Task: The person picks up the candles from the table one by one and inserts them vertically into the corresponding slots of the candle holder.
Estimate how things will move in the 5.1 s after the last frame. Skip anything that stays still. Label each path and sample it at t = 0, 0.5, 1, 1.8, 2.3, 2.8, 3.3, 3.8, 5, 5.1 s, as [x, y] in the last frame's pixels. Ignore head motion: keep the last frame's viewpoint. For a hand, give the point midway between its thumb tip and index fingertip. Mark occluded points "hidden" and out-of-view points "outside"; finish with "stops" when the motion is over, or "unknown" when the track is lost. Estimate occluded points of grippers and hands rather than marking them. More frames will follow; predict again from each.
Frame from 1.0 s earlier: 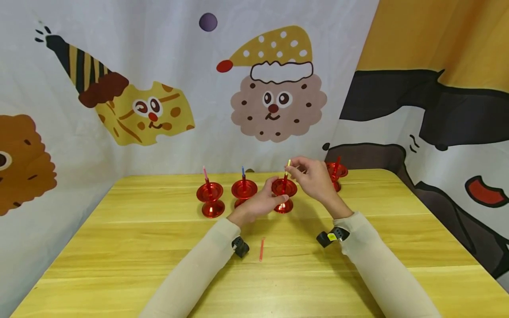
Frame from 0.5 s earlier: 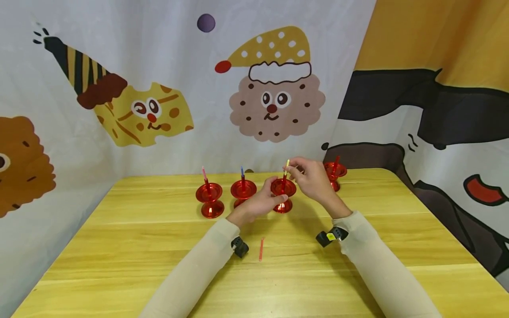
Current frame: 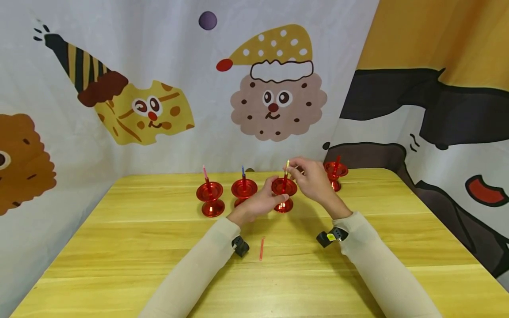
red metal candle holder: [335, 173] [335, 173] [335, 173] [335, 173] [336, 175] [331, 179] [322, 186] [317, 192] [314, 196] [314, 196]
coral-red candle: [262, 249] [262, 249] [262, 249] [262, 249] [262, 249] [262, 249] [262, 249] [263, 245] [271, 243] [270, 242]
left hand: [284, 185] [284, 185] [284, 185] [282, 185] [281, 189] [274, 202] [265, 247] [262, 254] [264, 246] [264, 246]
right hand: [287, 169] [291, 167] [319, 156] [346, 162] [339, 167] [335, 171] [324, 179] [317, 185] stops

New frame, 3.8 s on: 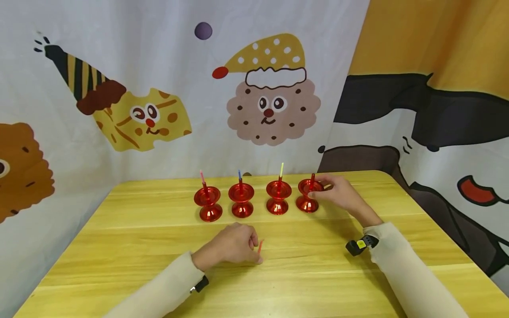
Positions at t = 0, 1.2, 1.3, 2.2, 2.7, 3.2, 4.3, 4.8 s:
coral-red candle: [260, 248] [268, 245] [268, 245] [292, 216] [307, 191] [310, 173] [312, 169] [313, 169]
left hand: [259, 257] [261, 249] [261, 249] [290, 226] [308, 201] [314, 181] [314, 171] [315, 172]

